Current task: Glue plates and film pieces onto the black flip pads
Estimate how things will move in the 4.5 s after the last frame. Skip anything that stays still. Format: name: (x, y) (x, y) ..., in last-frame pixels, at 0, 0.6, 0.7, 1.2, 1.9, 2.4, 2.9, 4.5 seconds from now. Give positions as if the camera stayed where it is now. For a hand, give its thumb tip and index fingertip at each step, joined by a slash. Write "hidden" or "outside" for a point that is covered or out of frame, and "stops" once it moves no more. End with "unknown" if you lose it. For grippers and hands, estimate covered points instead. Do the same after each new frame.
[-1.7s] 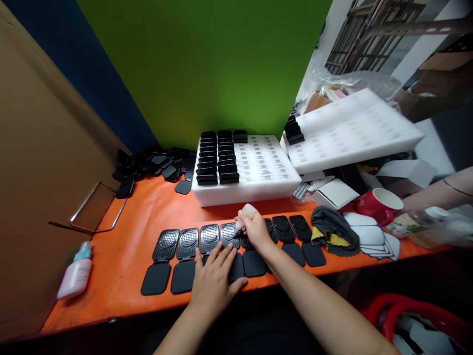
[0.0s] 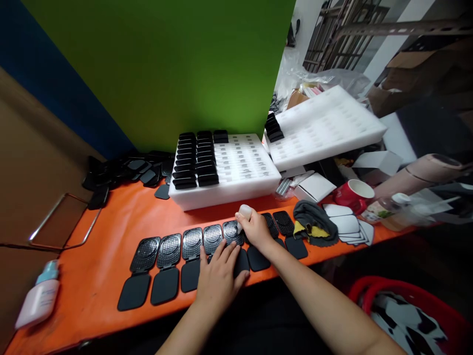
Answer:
small white glue bottle: (244, 215) (250, 206) (248, 204) (264, 210) (270, 201) (275, 199) (282, 208) (299, 205)
left hand: (248, 269)/(243, 247) (266, 267)/(260, 241) (266, 265)/(259, 240) (266, 263)/(260, 241) (282, 259)/(276, 236) (279, 253)/(279, 236) (280, 253)/(278, 237) (297, 250)/(293, 234)
right hand: (238, 214)/(241, 216) (245, 202)/(245, 205) (244, 202)/(245, 206) (259, 204)/(258, 209) (266, 196)/(264, 201) (273, 194)/(270, 200) (277, 204)/(279, 208) (295, 201)/(296, 206)

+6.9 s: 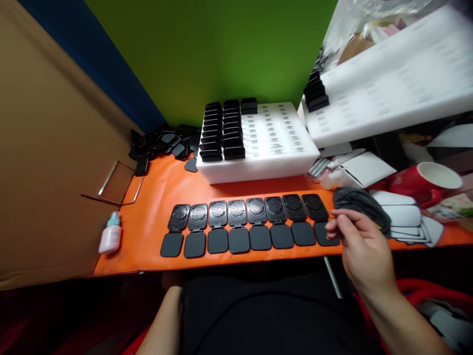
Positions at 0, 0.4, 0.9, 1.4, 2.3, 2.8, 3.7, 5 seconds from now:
thin silver ring: hidden (169, 291) (240, 271) (275, 207) stops
right hand: (340, 217)/(333, 212) (289, 247)/(281, 246) (256, 267)/(252, 270) (284, 197)/(279, 199) (281, 161)/(276, 160) (257, 136)/(256, 138) (257, 158)/(255, 163) (252, 133)/(251, 136)

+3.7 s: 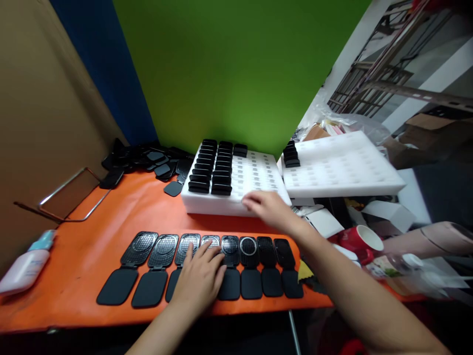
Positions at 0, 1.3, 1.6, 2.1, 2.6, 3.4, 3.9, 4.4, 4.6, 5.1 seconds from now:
thin silver ring: hidden hidden hidden hidden hidden (205, 226) (186, 245) stops
left hand: (224, 266)/(227, 257) (209, 272)/(215, 261) (203, 278)/(210, 267) (204, 274)/(211, 264) (205, 277)/(211, 260) (178, 281)/(185, 268) (180, 280)/(186, 266) (178, 282)/(184, 268) (172, 284)/(180, 269) (158, 279)/(165, 267)
right hand: (244, 201)/(240, 204) (242, 176)/(240, 177) (240, 181)/(240, 179) (220, 244)/(214, 241) (221, 239)/(214, 231) (216, 232)/(209, 229) (187, 257)/(185, 253) (243, 174)/(242, 174) (241, 176)/(241, 176) (192, 244)/(185, 243)

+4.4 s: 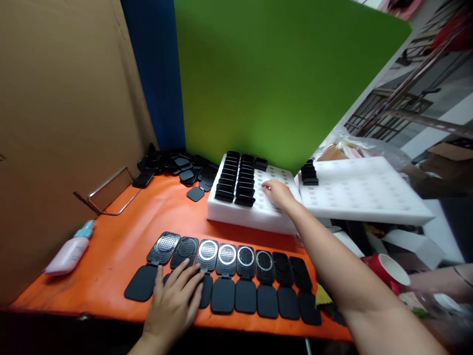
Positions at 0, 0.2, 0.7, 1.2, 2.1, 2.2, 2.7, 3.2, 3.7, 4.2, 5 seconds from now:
thin silver ring: hidden hidden hidden hidden hidden hidden (179, 239) (165, 244) stops
left hand: (200, 286)/(206, 273) (195, 287)/(202, 273) (182, 280)/(188, 269) (181, 280)/(187, 269) (182, 284)/(186, 268) (179, 282)/(183, 267) (158, 274)/(162, 263) (155, 273)/(162, 264) (159, 275)/(165, 255) (156, 275)/(159, 257) (291, 315)/(293, 285)
right hand: (265, 187)/(263, 187) (262, 189)/(262, 189) (219, 249)/(212, 248) (192, 258)/(192, 256) (259, 184)/(259, 188) (262, 182)/(262, 185) (184, 250)/(178, 251) (164, 253)/(163, 255) (194, 242)/(187, 231) (261, 182)/(260, 181) (295, 251)/(287, 243)

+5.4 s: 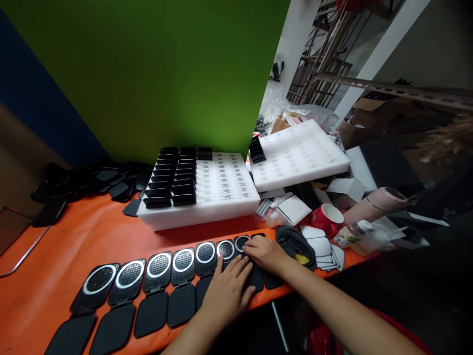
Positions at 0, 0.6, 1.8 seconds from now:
right hand: (248, 252)/(244, 251) (214, 178)/(210, 177) (268, 242)/(262, 240)

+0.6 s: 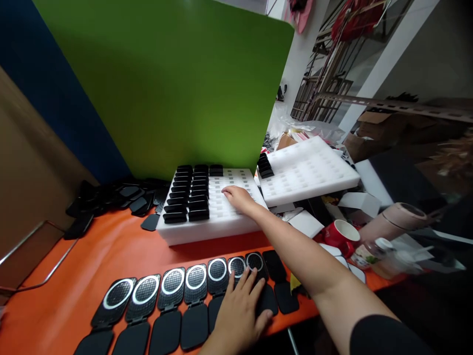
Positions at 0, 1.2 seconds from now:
right hand: (227, 193)/(223, 192) (282, 260)/(275, 257)

